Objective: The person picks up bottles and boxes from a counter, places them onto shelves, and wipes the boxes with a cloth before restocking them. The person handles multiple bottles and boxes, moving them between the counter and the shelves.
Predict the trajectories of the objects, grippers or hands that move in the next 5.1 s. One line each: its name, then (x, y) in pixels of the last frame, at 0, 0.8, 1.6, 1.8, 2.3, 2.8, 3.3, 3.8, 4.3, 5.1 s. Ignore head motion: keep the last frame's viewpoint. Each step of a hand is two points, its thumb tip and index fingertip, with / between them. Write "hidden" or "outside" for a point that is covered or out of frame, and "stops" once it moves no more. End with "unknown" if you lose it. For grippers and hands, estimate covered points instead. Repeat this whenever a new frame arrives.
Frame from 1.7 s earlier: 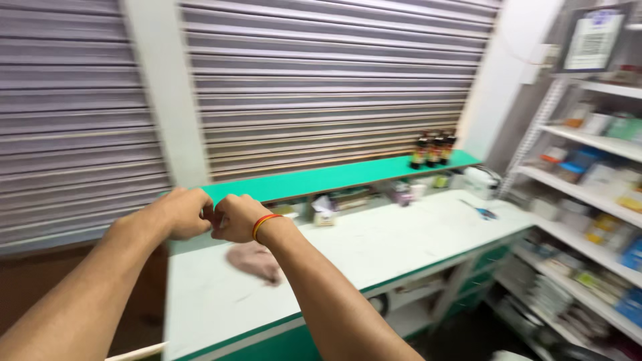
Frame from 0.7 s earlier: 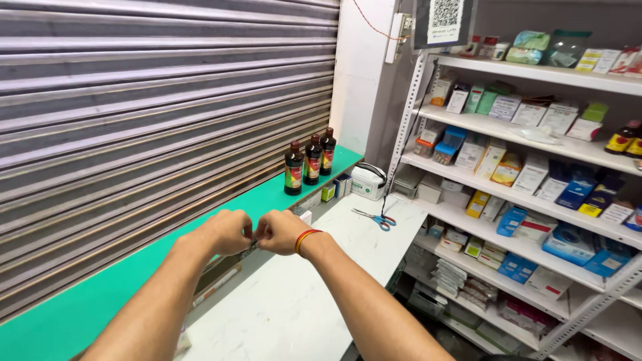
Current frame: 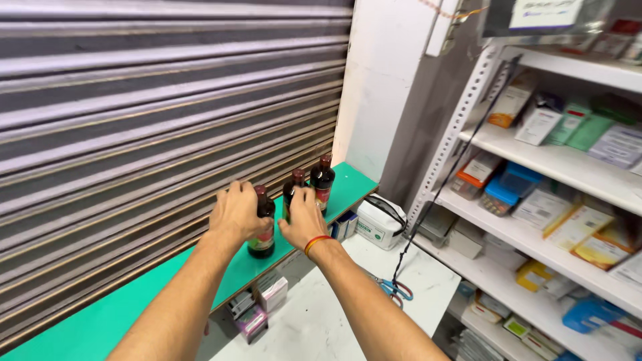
dark syrup bottle with red label: (262, 225) (267, 257) hidden hidden hidden hidden hidden hidden hidden hidden
dark syrup bottle with red label: (294, 199) (299, 237) hidden hidden hidden hidden hidden hidden hidden hidden
left hand: (276, 224)/(251, 187) (296, 250)/(274, 225) unknown
right hand: (273, 217)/(292, 177) (310, 234)/(324, 207) unknown

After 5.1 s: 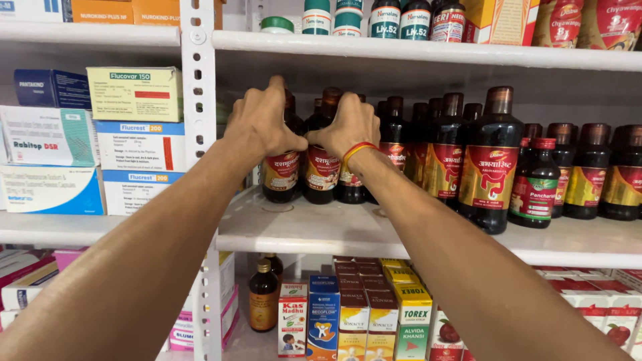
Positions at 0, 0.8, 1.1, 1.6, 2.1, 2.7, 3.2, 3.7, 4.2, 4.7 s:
dark syrup bottle with red label: (283, 150) (266, 140) (264, 138) (268, 138) (269, 135) (273, 132) (283, 131) (283, 131) hidden hidden
dark syrup bottle with red label: (323, 148) (299, 138) (294, 136) (297, 132) (302, 128) (311, 125) (324, 129) (324, 129) hidden hidden
left hand: (302, 149)/(275, 94) (287, 124)/(254, 77) (288, 122)/(258, 90) (287, 116)/(260, 100) (284, 168)/(247, 133) (281, 177)/(251, 143) (267, 171)/(264, 163) (499, 275)/(496, 262) unknown
right hand: (309, 141)/(335, 116) (287, 126)/(314, 104) (290, 123)/(309, 113) (296, 136)/(313, 94) (304, 177)/(303, 103) (316, 187)/(297, 114) (318, 188)/(311, 155) (519, 291)/(536, 275) unknown

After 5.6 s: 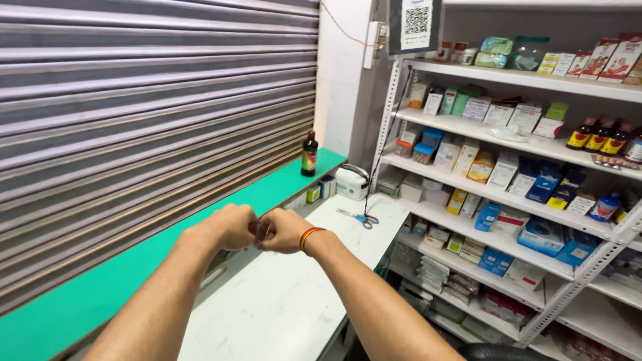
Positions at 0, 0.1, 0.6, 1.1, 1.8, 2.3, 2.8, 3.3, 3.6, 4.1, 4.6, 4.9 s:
dark syrup bottle with red label: (309, 154) (309, 154) (309, 154) (309, 154) (295, 154) (176, 139) hidden hidden hidden hidden hidden hidden
left hand: (250, 241)/(253, 233) (251, 228)/(255, 225) (276, 175)/(278, 175) (304, 157)/(295, 144) (302, 150)/(291, 145) (190, 126)/(160, 130) unknown
right hand: (260, 248)/(262, 241) (264, 235)/(266, 228) (285, 177)/(285, 169) (310, 160)/(316, 143) (296, 162)/(295, 148) (171, 155)/(162, 130) unknown

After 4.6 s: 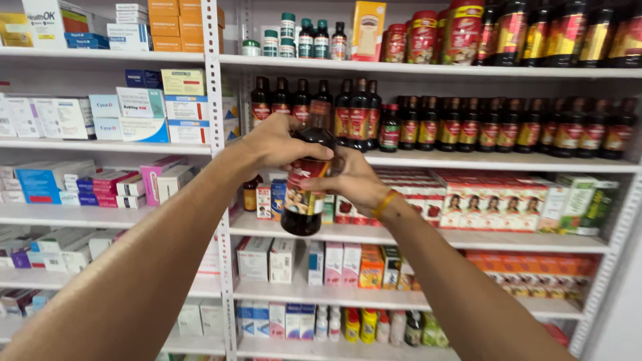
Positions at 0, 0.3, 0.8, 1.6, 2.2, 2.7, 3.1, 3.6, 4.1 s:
dark syrup bottle with red label: (308, 172) (300, 147) (286, 122) (277, 102) (280, 116) (282, 116) (284, 116) stops
left hand: (329, 157)/(305, 150) (308, 129)/(297, 125) (287, 103)/(285, 103) (288, 93)/(264, 77) (281, 99)/(275, 95) (285, 99)/(281, 97) (294, 101)/(277, 93) (299, 104)/(274, 91) (295, 118)/(275, 89)
right hand: (305, 186)/(306, 160) (292, 158)/(300, 130) (275, 132)/(290, 110) (273, 112)/(277, 96) (270, 121)/(289, 106) (274, 119)/(291, 107) (282, 119)/(285, 109) (286, 128)/(291, 112) (291, 127)/(289, 107)

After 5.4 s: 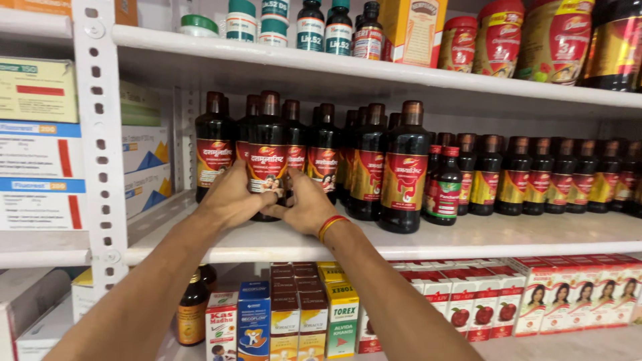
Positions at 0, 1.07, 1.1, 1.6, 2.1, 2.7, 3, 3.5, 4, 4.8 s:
yellow and green Torex box: (342, 323) (342, 323) (342, 323) (342, 323) (342, 323) (342, 323) (342, 323) (342, 323) (352, 322) (377, 333)
yellow and green Torex box: (336, 277) (336, 277) (336, 277) (336, 277) (336, 277) (336, 277) (336, 277) (336, 277) (336, 277) (349, 299)
left hand: (273, 196)/(264, 167) (271, 203)/(253, 175) (272, 203)/(253, 175) (275, 200)/(255, 173) (248, 172)/(250, 166) (282, 322)/(283, 322) outside/(295, 360) outside/(318, 327) (339, 358)/(337, 328) (347, 342)/(348, 302)
right hand: (263, 213)/(271, 178) (268, 215)/(279, 180) (268, 215)/(279, 180) (271, 219)/(287, 183) (299, 213)/(313, 187) (351, 352)/(348, 334) outside/(344, 355) (355, 355)/(350, 309) (376, 354)/(366, 310) outside/(382, 309)

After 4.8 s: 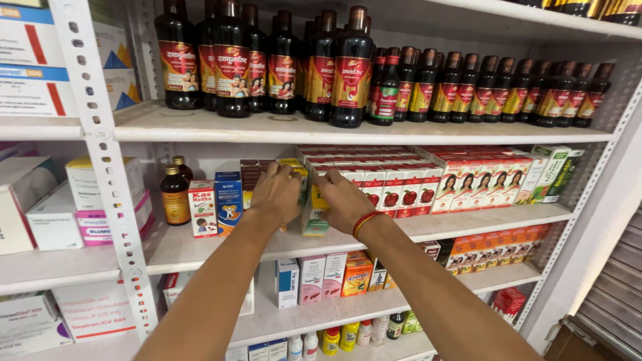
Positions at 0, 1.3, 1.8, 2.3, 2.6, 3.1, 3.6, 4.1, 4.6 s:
yellow and green Torex box: (317, 204) (335, 221) (414, 252) outside hidden hidden hidden hidden hidden
yellow and green Torex box: (298, 186) (303, 200) (378, 240) outside hidden hidden hidden hidden hidden
left hand: (293, 206)/(295, 181) (301, 208)/(302, 190) (382, 243)/(386, 216) outside unknown
right hand: (324, 217)/(318, 182) (346, 224)/(341, 195) (425, 255)/(420, 224) outside unknown

